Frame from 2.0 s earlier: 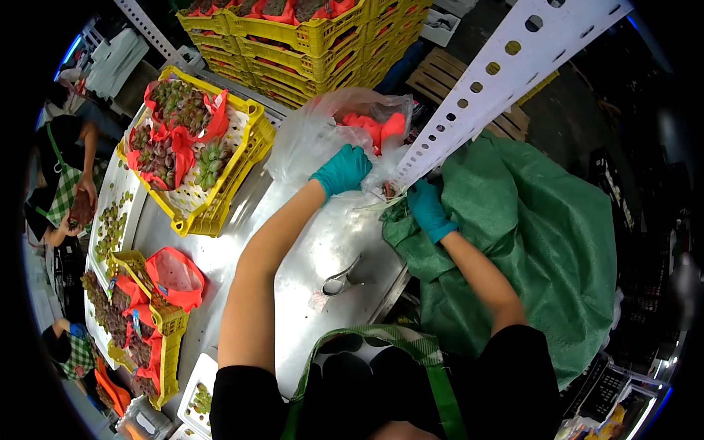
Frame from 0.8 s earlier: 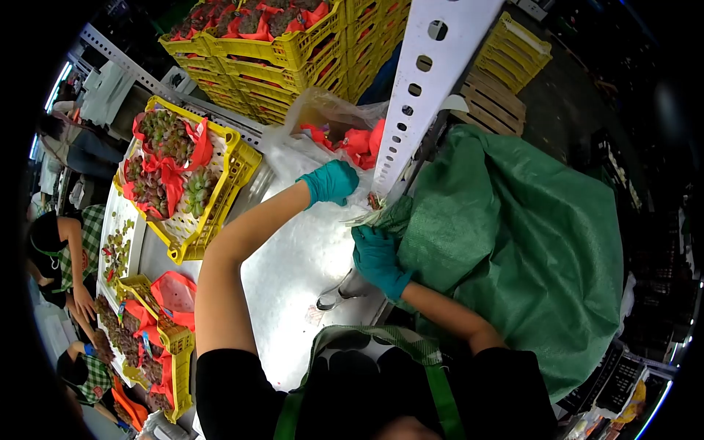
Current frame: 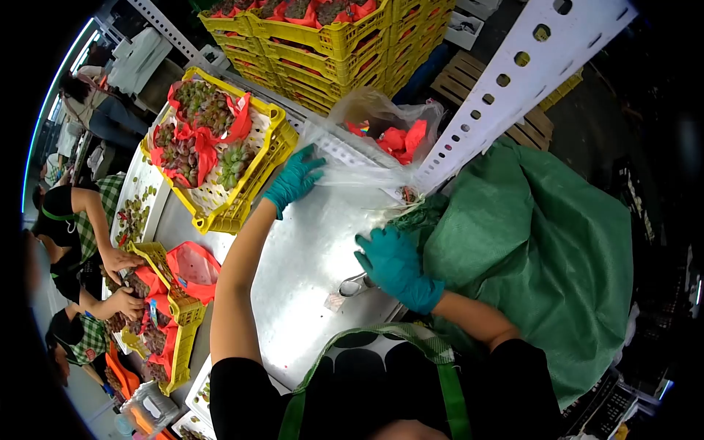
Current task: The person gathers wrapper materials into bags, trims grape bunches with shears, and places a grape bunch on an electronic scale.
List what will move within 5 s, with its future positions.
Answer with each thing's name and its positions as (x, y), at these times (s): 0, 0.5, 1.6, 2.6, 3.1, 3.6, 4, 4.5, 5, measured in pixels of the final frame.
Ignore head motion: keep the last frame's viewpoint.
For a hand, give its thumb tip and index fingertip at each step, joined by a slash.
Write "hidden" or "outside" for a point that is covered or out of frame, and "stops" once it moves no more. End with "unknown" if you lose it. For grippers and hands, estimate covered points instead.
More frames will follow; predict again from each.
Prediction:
clear plastic bag: (374, 141) (364, 153) (353, 153) (363, 146) (361, 146) (368, 146) (371, 134) (358, 138) (341, 146)
empty red wrappers: (194, 269) (194, 269) (194, 269) (194, 269) (194, 269) (194, 269) (194, 269) (194, 269) (186, 254)
left hand: (318, 176)/(323, 158) (303, 183)/(308, 172) (303, 179)/(287, 140) (318, 187)/(313, 160) (331, 273)/(320, 252) (335, 271)/(328, 250) (333, 268)/(327, 249) (329, 275)/(321, 257) (275, 362)/(267, 348)
right hand: (358, 256)/(360, 240) (360, 279)/(351, 257) (338, 142)/(347, 134) (306, 98)/(302, 92) (336, 112)/(345, 110) (339, 114)/(340, 108) (323, 75)/(323, 63) (330, 60)/(339, 51) (192, 280)/(160, 248)

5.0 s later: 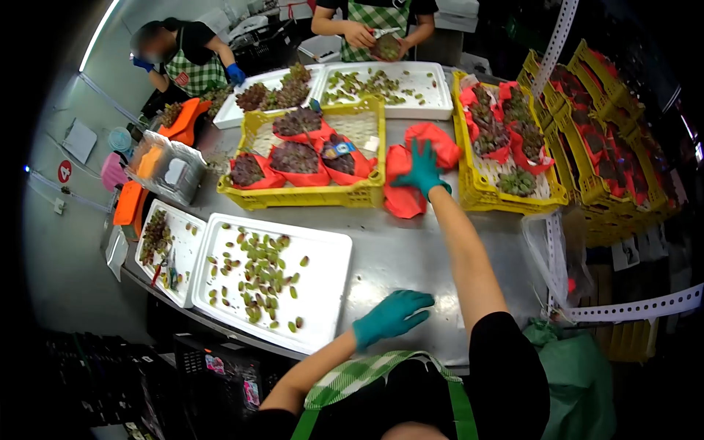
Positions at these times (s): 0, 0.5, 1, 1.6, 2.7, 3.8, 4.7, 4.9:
empty red wrappers: (418, 167) (499, 127) hidden hidden hidden hidden hidden hidden
red wrapper with blue label: (343, 159) (343, 159) (343, 159) (343, 159) (276, 275) (272, 294) (263, 300) (263, 297)
purple grape bunch: (339, 158) (339, 158) (339, 158) (339, 158) (274, 274) hidden hidden hidden
left hand: (426, 314)/(432, 299) (370, 290)/(373, 280) (369, 297)/(371, 284) (350, 304)/(351, 288) (236, 282)/(247, 265) (232, 287)/(239, 278) (225, 295)/(208, 277) (228, 288)/(215, 271)
right hand: (396, 183)/(414, 138) (508, 158)/(514, 144) (575, 280)/(575, 283) (388, 152)/(393, 121) (249, 282)/(257, 259) (258, 281)/(265, 275) (266, 282)/(253, 283) (271, 279)/(255, 281)

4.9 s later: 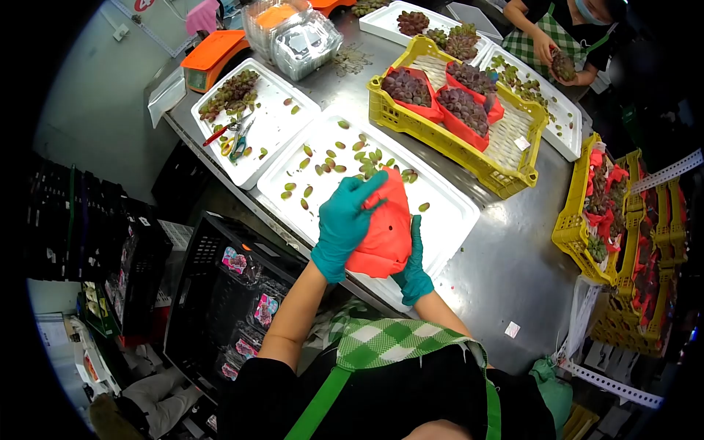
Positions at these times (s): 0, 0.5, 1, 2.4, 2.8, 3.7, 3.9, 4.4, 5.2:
red wrapper with blue label: (381, 225) (348, 244) (304, 252) (395, 243) (367, 234) (590, 336) hidden hidden hidden
red grape wrapper: (464, 121) (464, 121) (464, 121) (425, 192) (382, 192) (591, 337) hidden hidden hidden
purple grape bunch: hidden (332, 142) (267, 116) stops
dark red grape bunch: (463, 110) (463, 110) (463, 110) (421, 198) (383, 197) (399, 199) stops
red-green grape bunch: (407, 87) (407, 87) (407, 87) (407, 87) (407, 87) (407, 87) (407, 87) (407, 87) (412, 101)
left hand: (381, 203)/(383, 176) (321, 252)/(312, 234) (273, 263)/(269, 255) (403, 182)/(389, 154) (350, 179)/(341, 159) (543, 320)/(559, 306) (527, 304)/(540, 284) (481, 259)/(488, 238) (376, 135)/(338, 104)
right hand: (419, 216)/(386, 206) (357, 122)/(325, 123) (265, 111)/(287, 96) (465, 181)/(443, 184) (442, 193)/(416, 192) (603, 328)/(609, 333) (592, 314)/(588, 314) (435, 121)/(459, 87) (451, 91)/(436, 90)

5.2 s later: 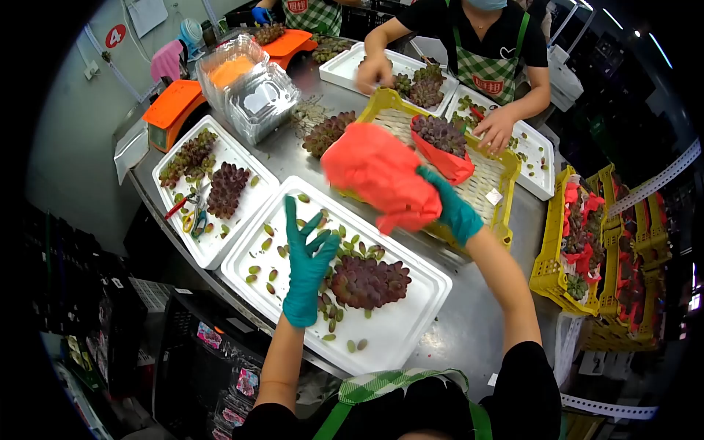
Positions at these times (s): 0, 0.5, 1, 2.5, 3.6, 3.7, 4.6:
red grape wrapper: (380, 176) (312, 246) (491, 343) hidden hidden hidden hidden
red-green grape bunch: (374, 176) (308, 249) (312, 234) stops
black crate with packed grape boxes: (215, 368) (215, 368) (215, 368) (212, 396) (259, 377) (261, 376) (224, 371)
left hand: (335, 236)/(291, 199) (267, 245)/(262, 239) (484, 375)/(495, 348) outside (140, 428)/(138, 422) (130, 412)/(129, 406) (105, 274)/(108, 266)
right hand: (417, 170)/(400, 166) (338, 226)/(319, 232) (509, 349)/(516, 320) outside outside/(266, 436) outside/(271, 437) (132, 297)/(134, 290)

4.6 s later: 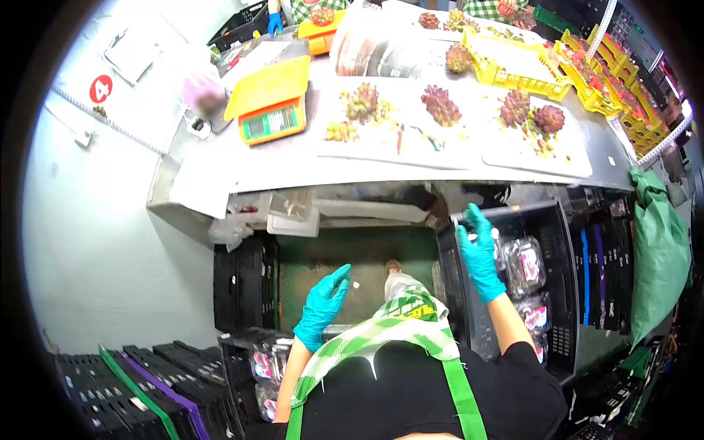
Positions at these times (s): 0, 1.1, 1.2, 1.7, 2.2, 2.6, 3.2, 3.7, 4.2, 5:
purple grape bunch: (441, 106) (441, 106) (441, 106) (441, 106) (441, 106) (441, 106) (444, 104) (436, 105) (358, 109) (347, 117)
greenish-purple grape bunch: (362, 101) (362, 101) (362, 101) (357, 100) (343, 92) (343, 92) (348, 102) stops
red-handled shears: (400, 136) (400, 136) (400, 136) (400, 136) (400, 136) (400, 136) (400, 136) (400, 136) (400, 136) (387, 103)
left hand: (346, 284)/(347, 267) (346, 77)/(350, 71) (347, 76)/(346, 70) (357, 81)/(362, 90) (328, 73)/(354, 78) (326, 73)/(348, 75) (351, 80)/(356, 89) (367, 81)/(371, 79) (339, 81)/(371, 90) (324, 86)/(356, 97)
right hand: (459, 230)/(471, 207) (427, 97)/(449, 78) (419, 82)/(435, 62) (363, 77)/(372, 80) (372, 66)/(370, 72) (361, 75)/(365, 79) (429, 95)/(451, 84) (438, 90)/(434, 92) (385, 90)/(415, 78) (391, 107)/(395, 83)

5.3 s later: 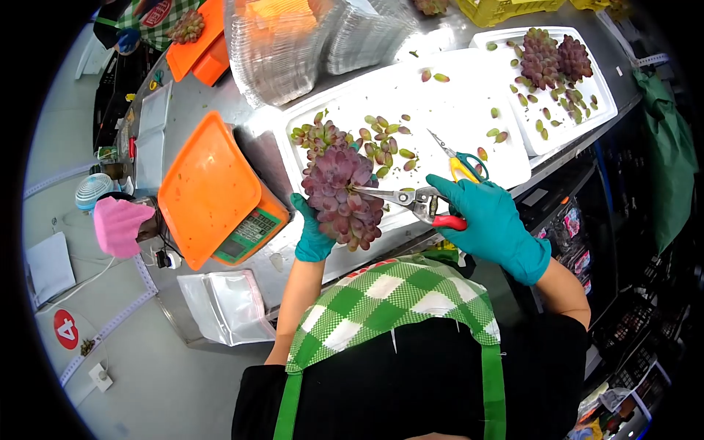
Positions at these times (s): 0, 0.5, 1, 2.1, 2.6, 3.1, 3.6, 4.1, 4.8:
purple grape bunch: (344, 197) (351, 194) (362, 186) hidden (347, 189) (346, 195) (345, 202) (345, 208) (349, 202)
red-handled shears: (424, 203) (429, 197) (435, 191) (435, 214) (449, 191) (435, 199) (437, 204) (434, 201) (438, 193)
left hand: (291, 189)/(343, 167) (300, 189)/(345, 175) (319, 174)/(348, 164) unknown
right hand: (442, 230)/(435, 180) (449, 219)/(448, 170) (451, 215)/(450, 175) (443, 239)/(443, 216) (452, 214)/(454, 185) (441, 228)/(437, 180) (465, 227)/(455, 182) (455, 227)/(457, 193) (453, 221)/(453, 184)

